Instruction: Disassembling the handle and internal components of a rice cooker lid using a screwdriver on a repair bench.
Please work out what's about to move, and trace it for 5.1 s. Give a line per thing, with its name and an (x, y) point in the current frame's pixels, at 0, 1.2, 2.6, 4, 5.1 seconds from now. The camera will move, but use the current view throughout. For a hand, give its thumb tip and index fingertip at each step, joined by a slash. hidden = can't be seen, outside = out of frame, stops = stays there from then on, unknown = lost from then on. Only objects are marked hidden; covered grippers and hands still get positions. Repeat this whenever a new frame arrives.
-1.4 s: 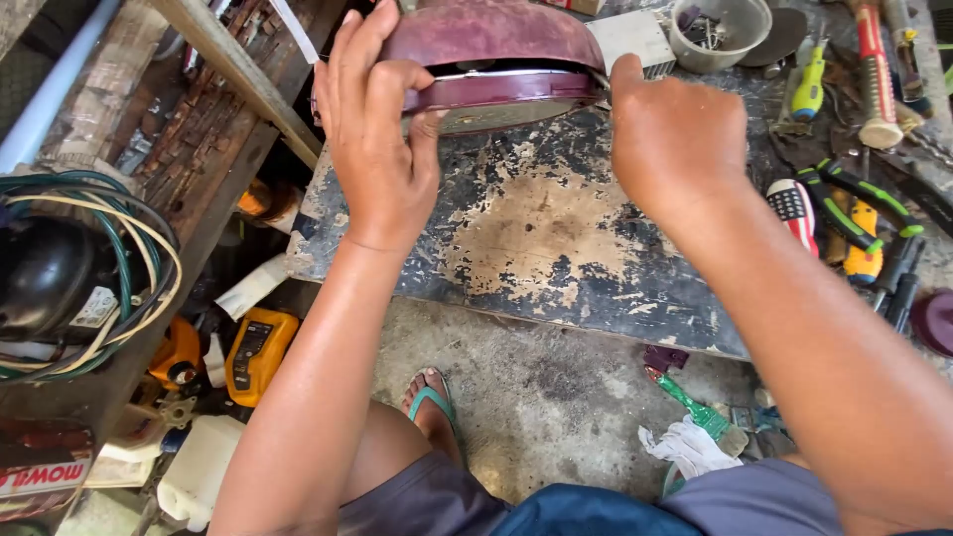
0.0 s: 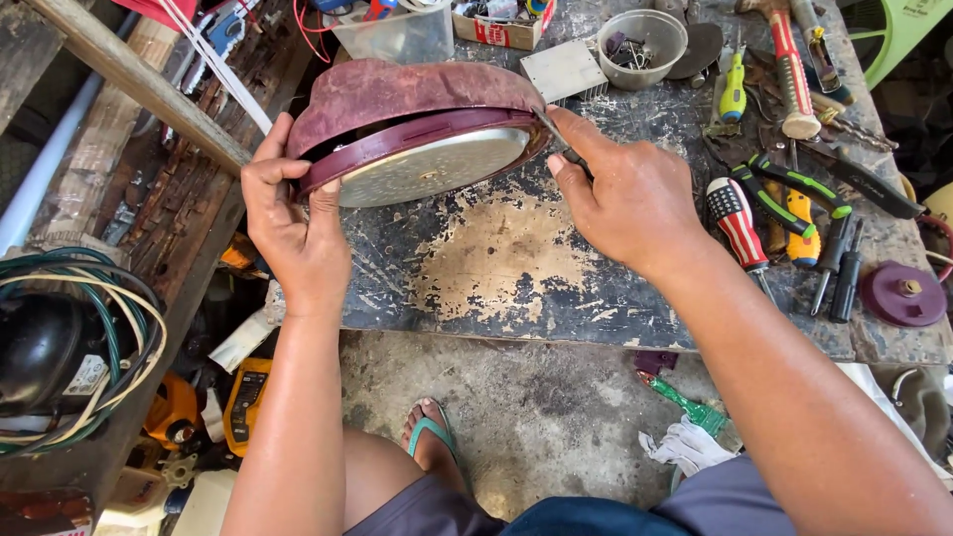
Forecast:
maroon outer lid cover with handle: (417, 92) (420, 106) (673, 36) (590, 137) (591, 143)
metal inner lid plate with maroon rim: (424, 158) (438, 174) (508, 270) (432, 217) (432, 217)
small black-handled screwdriver: (557, 134) (608, 135) (805, 100) (770, 168) (765, 177)
left hand: (323, 176)/(304, 170) (318, 184)/(302, 175) (404, 345)/(416, 310) (464, 234)/(427, 176) (472, 241)/(428, 178)
right hand: (559, 161)/(552, 111) (577, 151)/(579, 105) (786, 108)/(790, 101) (726, 182)/(738, 178) (718, 187)/(734, 176)

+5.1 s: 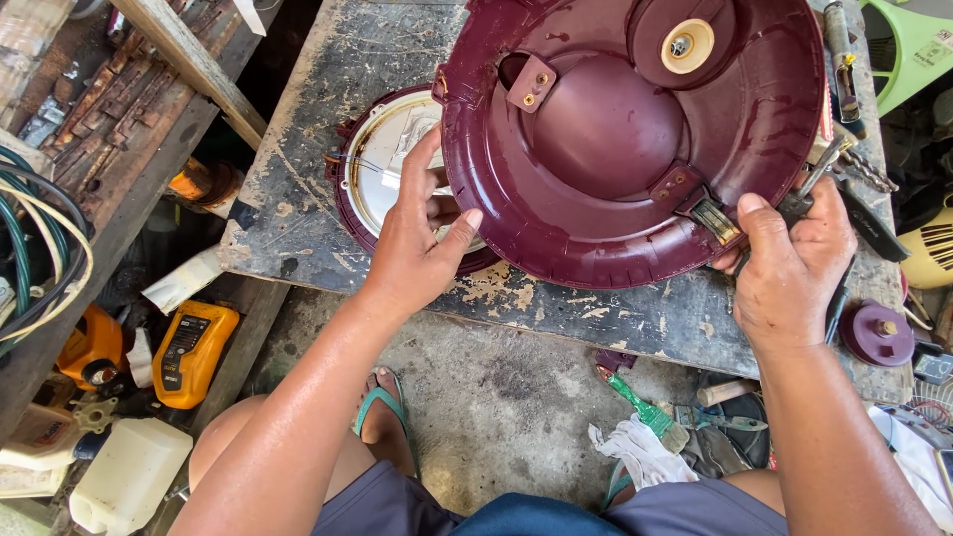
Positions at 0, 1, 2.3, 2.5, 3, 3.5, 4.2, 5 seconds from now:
maroon outer lid cover with handle: (628, 127) (686, 144) (693, 135) (689, 140) (673, 143) (693, 172) (664, 181) (655, 197)
small black-handled screwdriver: (798, 198) (892, 184) (806, 184) (800, 190) (786, 195) (783, 214) hidden hidden
left hand: (478, 213)/(438, 131) (579, 310)/(584, 204) (575, 262)/(564, 228) (567, 277)/(559, 243) (546, 279)/(537, 247) (592, 324)/(603, 203) (643, 334)/(733, 301) (668, 357)/(739, 287)
right hand: (746, 200)/(765, 190) (858, 173)/(877, 172) (776, 171)/(760, 163) (772, 177)/(758, 171) (753, 191)/(746, 172) (757, 223)/(749, 199) (731, 268)/(724, 222) (728, 272)/(745, 232)

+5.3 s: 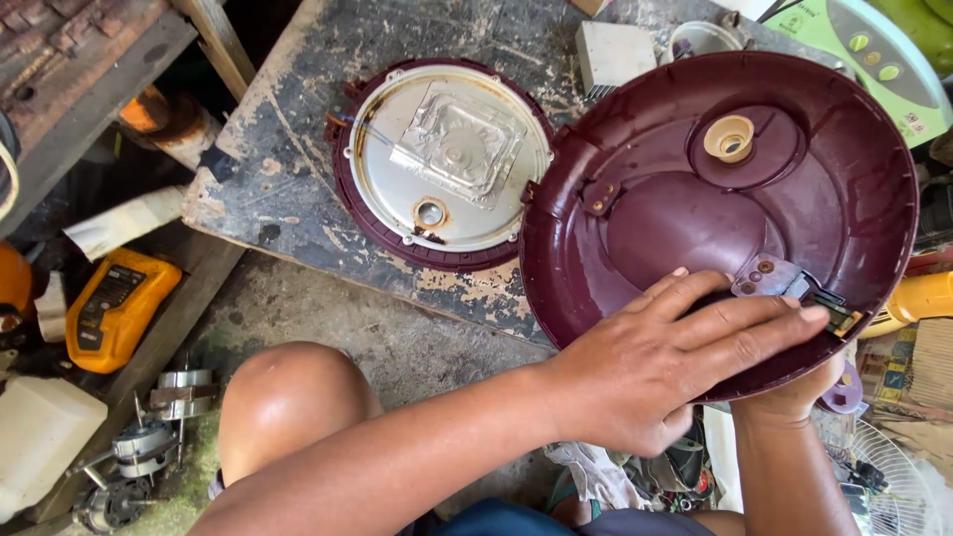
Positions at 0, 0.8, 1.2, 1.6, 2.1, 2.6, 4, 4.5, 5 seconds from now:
maroon outer lid cover with handle: (719, 220) (720, 244) (690, 246) (695, 251) (684, 223) (634, 276) (656, 252) (642, 245) (645, 257)
small black-handled screwdriver: hidden (787, 312) (781, 304) (797, 311) (779, 304) (669, 261) (716, 308) (619, 356) (686, 338)
left hand: (679, 383)/(807, 318) (664, 228)/(666, 224) (609, 249)/(604, 231) (616, 243)/(595, 236) (588, 200)/(574, 186) (545, 367)/(532, 374) (617, 353)/(644, 315) (595, 365)/(575, 338) (610, 355)/(597, 347)
right hand: (762, 311)/(798, 280) (737, 308)/(759, 289) (734, 298)/(743, 291) (761, 307)/(753, 287) (742, 291)/(765, 252) (669, 271)/(652, 247) (673, 316)/(683, 302) (622, 360)/(625, 329) (657, 329)/(673, 286)

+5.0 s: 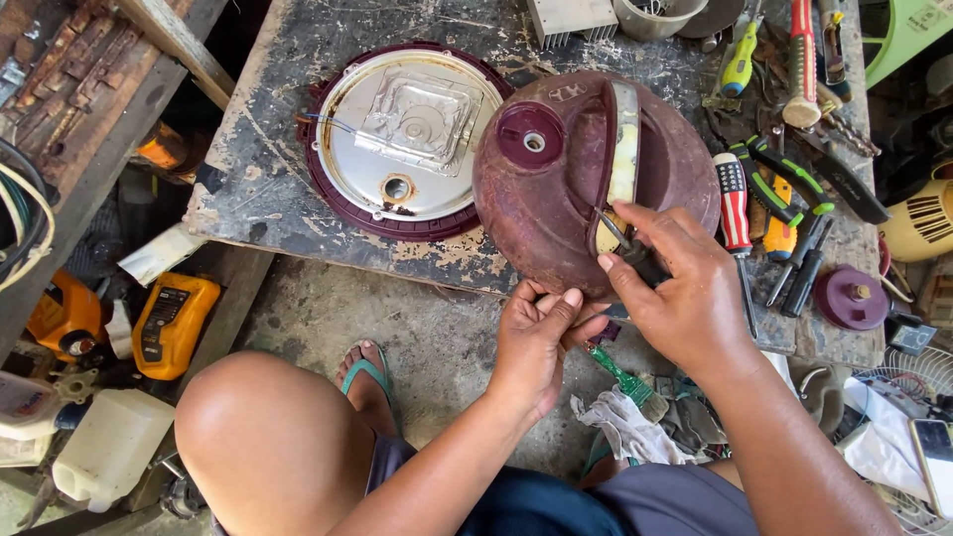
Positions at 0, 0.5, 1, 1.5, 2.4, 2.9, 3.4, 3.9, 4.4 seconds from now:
maroon outer lid cover with handle: (596, 186) (595, 188) (592, 201) (607, 240) (556, 186) (557, 191) (562, 190) (560, 191) (553, 193)
small black-handled screwdriver: (637, 256) (625, 258) (675, 216) (710, 222) (603, 198) (606, 204) (611, 209) (618, 211) (589, 262)
left hand: (578, 290)/(568, 285) (589, 294)/(580, 281) (611, 305)/(602, 285) (535, 337)/(539, 294) (553, 229)/(548, 153) (565, 233)/(551, 137) (565, 247)/(555, 148) (558, 244)/(561, 161) (554, 232)/(558, 161)
right hand: (610, 253)/(614, 206) (609, 270)/(619, 232) (649, 227)/(676, 185) (649, 246)/(672, 192) (575, 226)/(581, 166) (572, 236)/(580, 177) (577, 236)/(578, 187) (606, 224)/(604, 199) (597, 293)/(592, 254)

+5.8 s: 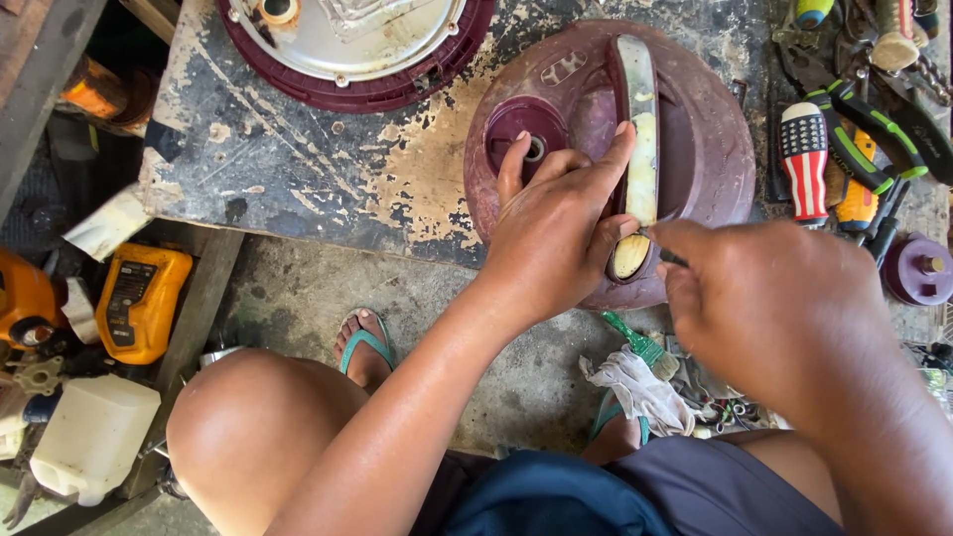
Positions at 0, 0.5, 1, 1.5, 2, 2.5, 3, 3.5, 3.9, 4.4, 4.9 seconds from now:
maroon outer lid cover with handle: (610, 161) (611, 162) (628, 161) (625, 165) (625, 171) (631, 173) (635, 171) (639, 166) stops
small black-handled screwdriver: (667, 253) (776, 252) (695, 211) (696, 210) (703, 197) (693, 207) (707, 190) (709, 186) (706, 183) (700, 175) (743, 242)
left hand: (630, 219)/(626, 128) (627, 221)/(628, 123) (632, 219)/(624, 127) (626, 213)/(623, 132) (631, 213)/(625, 134) (632, 227)/(618, 191) (631, 218)/(615, 186) (625, 220)/(620, 183) (625, 220)/(620, 186) (622, 222)/(620, 183) (648, 221)/(626, 147)
right hand: (682, 281)/(659, 241) (748, 274)/(730, 221) (647, 236)/(661, 183) (651, 218)/(664, 188) (657, 208)/(677, 193) (645, 215)/(668, 207) (634, 215)/(682, 210) (646, 212)/(680, 211) (643, 212)/(686, 209) (643, 214)/(687, 211) (726, 261)/(716, 215)

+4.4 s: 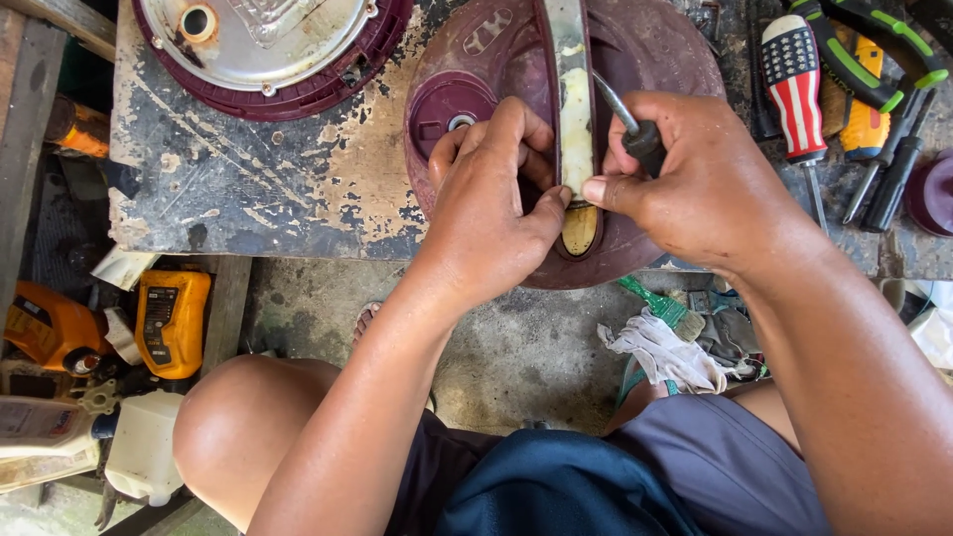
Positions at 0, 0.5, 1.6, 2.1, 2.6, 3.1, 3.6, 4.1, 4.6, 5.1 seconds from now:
maroon outer lid cover with handle: (566, 134) (571, 130) (556, 128) (556, 128) (574, 129) (572, 128) (545, 122) (517, 88) (566, 132) (569, 129)
small black-handled screwdriver: (637, 134) (687, 205) hidden (700, 175) (676, 206) (636, 193) (649, 171) (662, 149) (675, 127) (627, 143)
left hand: (556, 199)/(543, 158) (583, 194)/(552, 115) (577, 193)/(560, 86) (566, 198)/(551, 102) (573, 194)/(547, 94) (572, 197)/(553, 89) (566, 195)/(559, 79) (575, 210)/(550, 94) (582, 186)/(547, 94) (564, 173)/(544, 89)
right hand: (586, 186)/(626, 177) (669, 229)/(655, 178) (655, 182)/(636, 177) (670, 196)/(678, 132) (685, 217)/(682, 210) (648, 213)/(688, 222) (690, 194)/(650, 213) (658, 139)/(645, 117) (646, 161)/(655, 114) (585, 183)/(595, 188)

